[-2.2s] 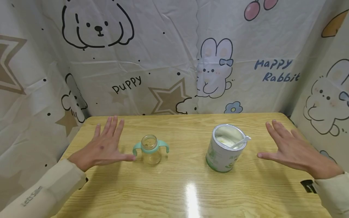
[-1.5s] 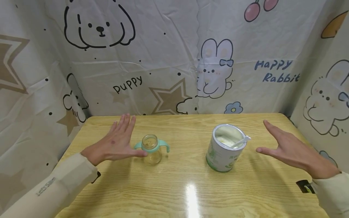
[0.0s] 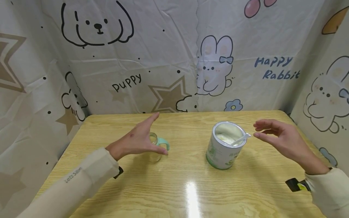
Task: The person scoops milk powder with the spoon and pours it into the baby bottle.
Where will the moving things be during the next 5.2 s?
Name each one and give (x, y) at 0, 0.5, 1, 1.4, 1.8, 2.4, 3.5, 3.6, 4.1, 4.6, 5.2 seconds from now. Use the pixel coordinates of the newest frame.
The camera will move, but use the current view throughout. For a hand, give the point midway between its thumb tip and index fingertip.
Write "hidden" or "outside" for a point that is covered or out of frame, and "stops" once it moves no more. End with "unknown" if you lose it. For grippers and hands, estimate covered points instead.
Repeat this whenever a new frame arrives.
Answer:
white plastic measuring spoon: (239, 140) (239, 140) (239, 140) (239, 140) (239, 140) (239, 140) (238, 133) (238, 133) (235, 136) (238, 131) (237, 129)
left hand: (164, 130) (175, 130) (187, 133) unknown
right hand: (252, 129) (250, 130) (249, 130) (247, 131) (246, 132) (245, 132) (245, 128) (245, 127) (240, 128) (250, 123) (248, 121)

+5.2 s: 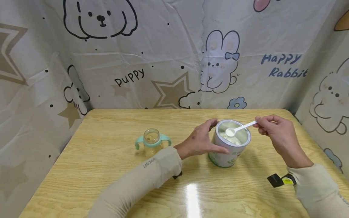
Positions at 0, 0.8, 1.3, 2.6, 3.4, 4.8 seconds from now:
white plastic measuring spoon: (241, 128) (239, 122) (234, 119) (201, 117) (179, 118) (161, 130)
left hand: (222, 134) (202, 131) (189, 127) (162, 124) (154, 132) (154, 136)
right hand: (253, 120) (254, 116) (248, 113) (216, 112) (194, 112) (172, 128)

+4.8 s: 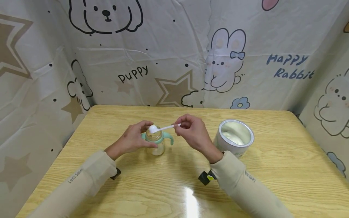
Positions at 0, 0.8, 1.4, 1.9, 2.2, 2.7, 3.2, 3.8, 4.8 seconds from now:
white plastic measuring spoon: (164, 128) (165, 129) (171, 124) (184, 122) (193, 121) (207, 118) (219, 118) (235, 120) (243, 131)
left hand: (156, 134) (157, 134) (158, 130) (165, 127) (171, 127) (181, 128) (190, 128) (202, 131) (223, 134)
right hand: (175, 126) (175, 126) (182, 119) (196, 115) (205, 113) (220, 111) (232, 110) (248, 112) (252, 121)

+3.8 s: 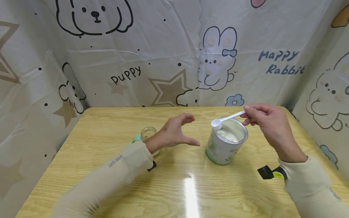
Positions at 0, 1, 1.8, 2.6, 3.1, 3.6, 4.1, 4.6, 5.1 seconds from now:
white plastic measuring spoon: (228, 117) (236, 128) (226, 126) (236, 126) (239, 128) (238, 126) (237, 120) (231, 116) (222, 116)
left hand: (196, 130) (217, 132) (222, 132) (222, 132) (222, 132) (220, 132) (210, 129) (201, 127) (193, 124)
right hand: (241, 110) (245, 119) (226, 125) (246, 119) (251, 121) (250, 120) (250, 115) (244, 111) (234, 110)

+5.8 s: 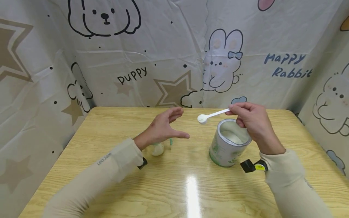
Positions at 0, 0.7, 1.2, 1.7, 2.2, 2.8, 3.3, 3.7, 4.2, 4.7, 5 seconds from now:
white plastic measuring spoon: (214, 114) (201, 112) (193, 112) (182, 115) (173, 118) (165, 122) (162, 126) (162, 127) (163, 129) (167, 123) (174, 120)
left hand: (185, 121) (171, 121) (164, 125) (159, 130) (159, 133) (159, 133) (158, 133) (158, 134) (158, 134) (159, 131) (161, 127)
right hand: (226, 107) (213, 106) (205, 106) (194, 107) (185, 110) (175, 115) (172, 119) (172, 125) (172, 126) (177, 119) (184, 115)

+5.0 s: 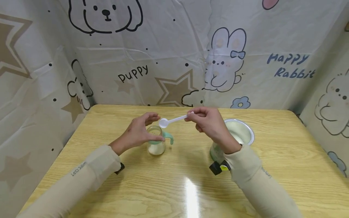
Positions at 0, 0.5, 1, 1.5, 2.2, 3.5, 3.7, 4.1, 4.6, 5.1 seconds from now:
white plastic measuring spoon: (176, 119) (186, 117) (197, 116) (207, 116) (220, 117) (241, 124) (243, 124) (243, 128) (242, 132) (242, 138)
left hand: (162, 127) (168, 125) (176, 125) (184, 126) (194, 128) (214, 132) (217, 132) (224, 134) stops
right hand: (186, 115) (197, 113) (208, 112) (217, 112) (232, 114) (253, 121) (254, 122) (253, 125) (247, 127) (241, 131)

